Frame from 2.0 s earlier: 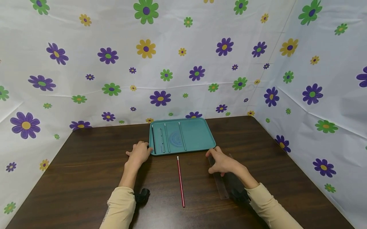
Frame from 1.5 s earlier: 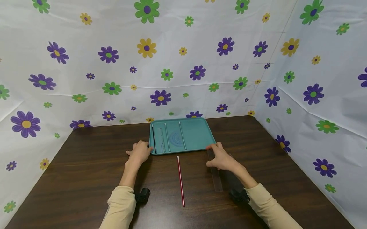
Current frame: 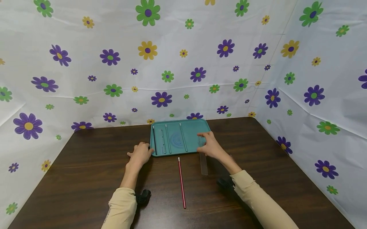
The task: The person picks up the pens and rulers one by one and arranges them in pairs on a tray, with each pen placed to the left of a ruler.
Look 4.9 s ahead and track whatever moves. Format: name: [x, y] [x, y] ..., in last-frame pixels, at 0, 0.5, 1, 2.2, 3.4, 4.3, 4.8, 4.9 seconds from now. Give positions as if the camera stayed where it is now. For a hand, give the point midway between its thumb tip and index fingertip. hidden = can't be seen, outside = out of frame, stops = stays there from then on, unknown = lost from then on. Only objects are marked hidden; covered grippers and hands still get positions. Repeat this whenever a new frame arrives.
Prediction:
clear straight ruler: [203, 156] [201, 150] [197, 145] [193, 135] [189, 137] stops
right hand: [200, 142] [199, 137] [195, 133] [192, 126] [189, 136] [183, 140] [179, 149] [179, 149]

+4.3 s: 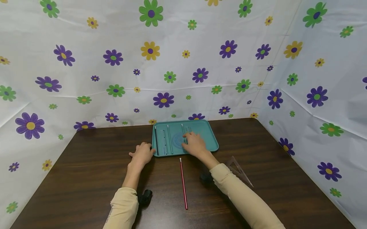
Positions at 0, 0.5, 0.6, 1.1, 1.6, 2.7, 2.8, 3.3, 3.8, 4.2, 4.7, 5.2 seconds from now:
red pencil: [183, 183] [183, 183] [183, 183] [183, 183] [183, 183] [184, 178] [185, 177] [186, 173] [190, 168] [193, 161] [197, 154] [199, 144]
right hand: [185, 141] [181, 149] [181, 149] [180, 157] [180, 169] [179, 165] [180, 164] [183, 160] [185, 155] [189, 151] [194, 144] [197, 137]

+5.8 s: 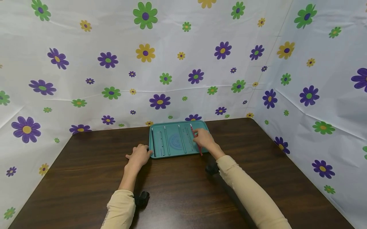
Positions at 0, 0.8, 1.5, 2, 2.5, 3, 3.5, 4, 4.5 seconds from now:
right hand: [196, 136] [194, 134] [195, 135] [194, 135] [195, 135] [196, 139] [197, 142] [202, 147] [210, 153]

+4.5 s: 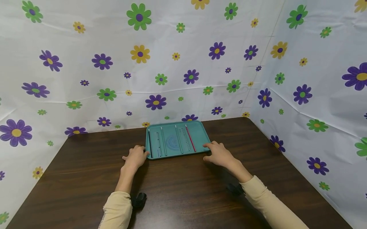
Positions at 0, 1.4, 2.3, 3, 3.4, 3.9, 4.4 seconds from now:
clear triangular set square: hidden [230, 168] [230, 167] [228, 166] [225, 158] [217, 149] [208, 142]
right hand: [206, 153] [226, 165] [225, 166] [223, 165] [221, 156] [213, 147] [205, 141]

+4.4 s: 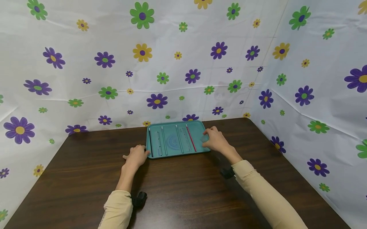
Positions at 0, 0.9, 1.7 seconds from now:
clear triangular set square: [209, 142] [201, 137] hidden
right hand: [206, 140] [197, 133] unknown

